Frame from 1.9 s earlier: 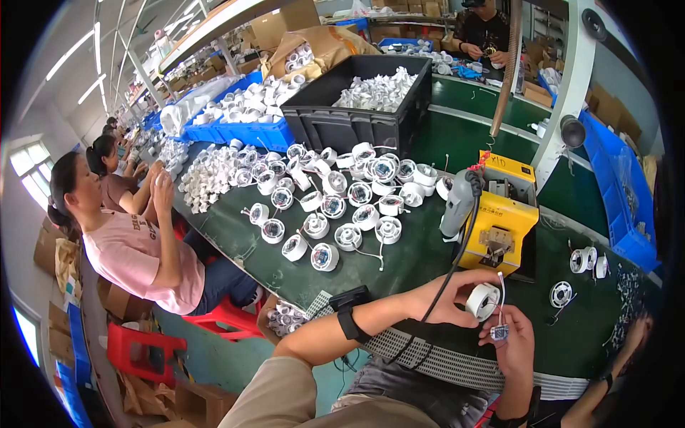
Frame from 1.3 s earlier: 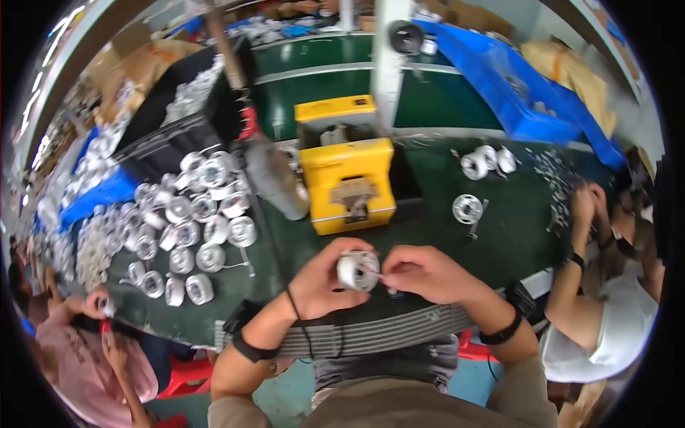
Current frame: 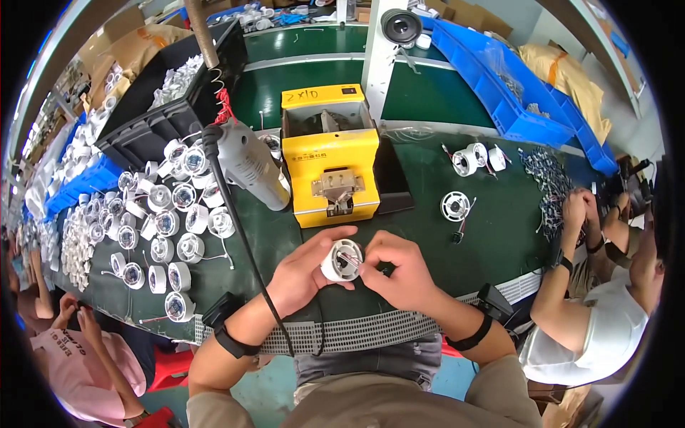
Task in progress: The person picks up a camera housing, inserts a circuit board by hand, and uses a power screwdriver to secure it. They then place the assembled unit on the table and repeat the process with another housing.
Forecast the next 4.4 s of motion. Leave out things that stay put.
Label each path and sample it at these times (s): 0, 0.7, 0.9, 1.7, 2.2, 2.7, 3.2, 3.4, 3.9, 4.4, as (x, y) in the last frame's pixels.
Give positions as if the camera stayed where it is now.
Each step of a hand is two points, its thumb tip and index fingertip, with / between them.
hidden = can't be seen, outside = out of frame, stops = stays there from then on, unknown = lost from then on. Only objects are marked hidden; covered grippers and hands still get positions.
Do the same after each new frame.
gray power screwdriver: (250, 164) (250, 164) (250, 164) (250, 164) (292, 143) (395, 119) (404, 163) (397, 187) (390, 190) (373, 198)
white camera housing with wired circuit board: (342, 261) (354, 252) (341, 261) (349, 264) (340, 268) (341, 256) (337, 253) (335, 254) (334, 254) (201, 218)
white camera housing with wired circuit board: (179, 306) (179, 306) (179, 306) (179, 306) (179, 306) (179, 306) (179, 306) (179, 306) (179, 306) (237, 301)
left hand: (327, 237)/(354, 230) (351, 248)/(366, 222) (340, 261)/(359, 224) (359, 269)/(360, 226) (343, 249)/(352, 236) (344, 251)/(350, 238) (338, 247)/(346, 237) (337, 247)/(345, 236) (335, 246)/(345, 237) (230, 255)/(195, 214)
right hand: (363, 270)/(372, 270) (379, 261)/(378, 251) (364, 263)/(355, 251) (361, 259)/(362, 240) (275, 194)/(297, 139) (362, 129)/(373, 109) (363, 178)/(372, 152) (357, 206)/(365, 174) (343, 216)/(351, 185) (391, 229)/(369, 164)

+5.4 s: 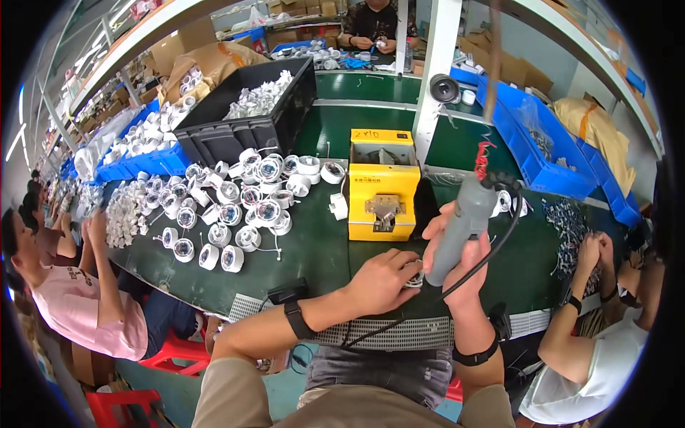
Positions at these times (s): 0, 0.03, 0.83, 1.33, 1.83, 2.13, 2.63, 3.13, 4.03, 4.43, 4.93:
gray power screwdriver: (460, 230) (458, 226) (439, 203) (439, 208) (451, 206) (439, 197) (349, 187) stops
white camera housing with wired circuit board: (412, 276) (412, 275) (401, 270) (401, 272) (400, 271) (395, 279) (392, 289) (404, 285) (548, 251) stops
white camera housing with wired circuit board: (474, 236) (474, 236) (474, 236) (474, 236) (474, 236) (474, 236) (474, 236) (474, 236) (474, 236) (474, 236) (403, 268)
left hand: (411, 290)/(418, 265) (411, 291)/(418, 266) (402, 293)/(401, 272) (403, 293)/(401, 272) (403, 292)/(402, 268) (394, 298)/(397, 272) (386, 303)/(384, 283) (402, 304)/(400, 279) (420, 305)/(436, 275) (414, 308)/(423, 295) (396, 246)/(409, 240)
right hand: (470, 241)/(444, 201) (471, 240)/(445, 199) (432, 227)/(440, 205) (428, 238)/(438, 216) (448, 237)/(461, 210) (425, 220)/(445, 194) (389, 302)/(403, 274) (411, 294)/(418, 282) (550, 254)/(553, 252) (509, 246)/(539, 240) (406, 279)/(405, 237)

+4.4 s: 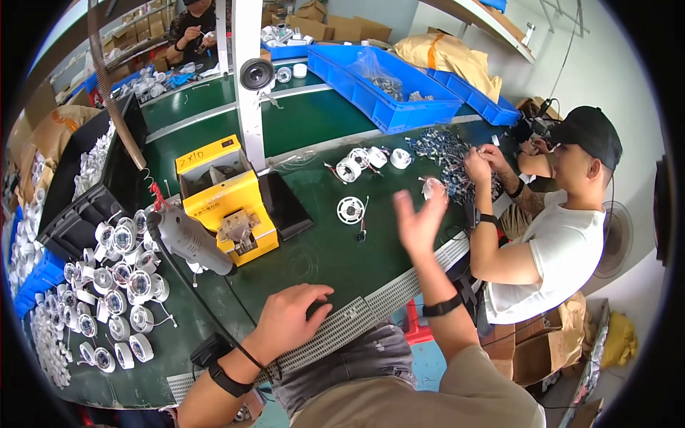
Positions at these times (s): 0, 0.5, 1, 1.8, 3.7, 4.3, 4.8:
gray power screwdriver: (190, 241) (190, 241) (190, 241) (190, 241) (161, 239) (259, 149) (240, 161)
white camera housing with wired circuit board: (350, 210) (296, 277) (261, 273) (263, 279) (276, 271) (269, 275) (269, 275)
left hand: (328, 308)/(330, 293) (275, 262)/(287, 246) (263, 275)/(265, 253) (238, 263)/(269, 260) (279, 281)/(274, 258) (272, 271)/(275, 257) (272, 272)/(275, 259)
right hand: (396, 202)/(426, 182) (303, 287)/(278, 251) (286, 264)/(276, 264) (284, 282)/(289, 283) (189, 275)/(187, 222) (247, 171)/(254, 140) (235, 185)/(242, 161)

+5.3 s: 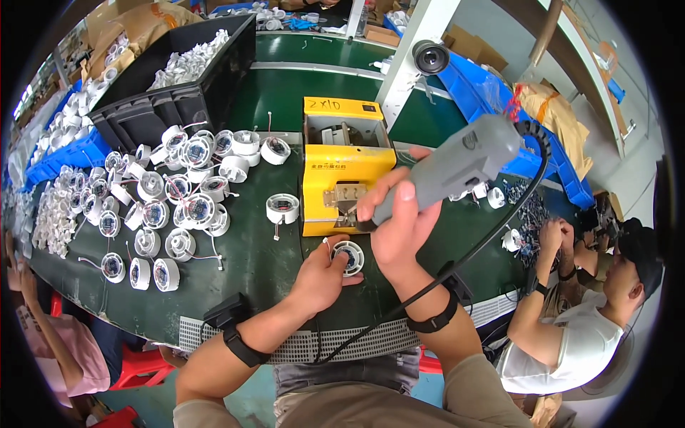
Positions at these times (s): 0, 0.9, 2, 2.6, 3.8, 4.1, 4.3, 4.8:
gray power screwdriver: (452, 169) (434, 148) (424, 192) (398, 204) (388, 202) (413, 212) (419, 210) (447, 213)
white camera housing with wired circuit board: (347, 258) (347, 255) (344, 256) (311, 251) (337, 264) (338, 263) (339, 262) (349, 274)
left hand: (346, 252)/(351, 240) (344, 252)/(350, 239) (342, 249)/(347, 239) (316, 249)/(324, 238) (341, 259)/(350, 250) (341, 259)/(352, 251) (342, 258)/(352, 250) (355, 272)/(362, 268)
right hand: (400, 182)/(405, 150) (390, 158)/(396, 134) (386, 212)/(386, 182) (370, 244)/(384, 205) (360, 231)/(383, 185) (419, 247)/(396, 181) (442, 229)/(388, 184) (495, 254)/(409, 188)

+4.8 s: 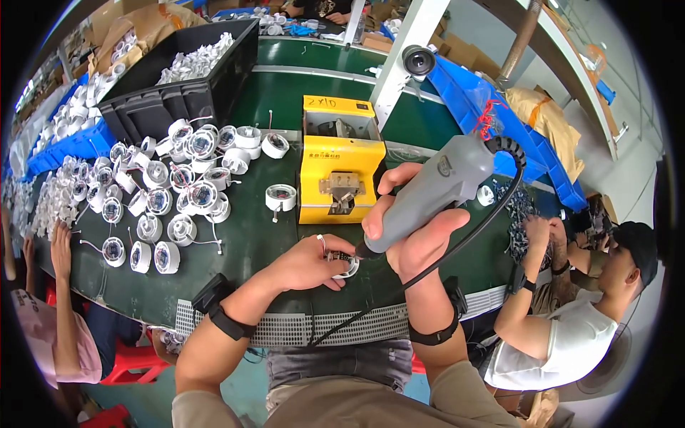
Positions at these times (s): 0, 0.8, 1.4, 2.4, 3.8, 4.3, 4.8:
gray power screwdriver: (430, 193) (442, 191) (448, 190) (461, 197) (455, 204) stops
white camera housing with wired circuit board: (342, 262) (348, 267) (350, 268) (334, 254) (323, 235) (314, 231) (319, 230)
left hand: (348, 260)/(356, 258) (355, 260)/(367, 259) (359, 259)/(371, 262) (343, 241)/(349, 242) (330, 246)/(340, 224) (315, 245)/(322, 225) (321, 231)/(325, 211)
right hand: (473, 222)/(396, 173) (497, 209)/(408, 173) (504, 206)/(416, 173) (436, 205)/(422, 170) (429, 212)/(420, 181) stops

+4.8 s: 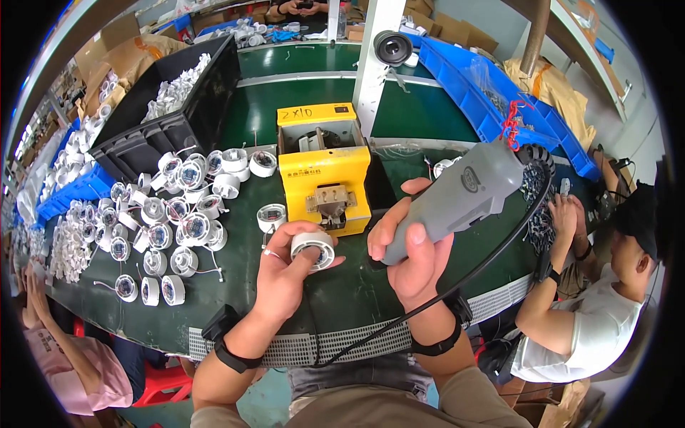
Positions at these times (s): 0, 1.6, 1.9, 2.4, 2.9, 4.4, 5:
gray power screwdriver: (458, 199) (379, 215) (377, 216) (387, 221) (240, 192) stops
white camera housing with wired circuit board: hidden hidden hidden hidden (426, 207) (324, 269) (327, 253)
white camera housing with wired circuit board: (312, 250) (330, 256) (331, 256) (332, 255) hidden hidden hidden
left hand: (315, 251)/(316, 229) (335, 246)/(335, 241) (335, 247)/(336, 241) (338, 245)/(339, 239) (213, 241)/(188, 219) (308, 246)/(331, 243) (293, 245)/(307, 235)
right hand: (413, 225)/(404, 185) (362, 229)/(361, 186) (358, 231)/(357, 188) (346, 242)/(350, 208) (410, 205)/(438, 187) (346, 270)/(352, 270) (354, 258)/(347, 244)

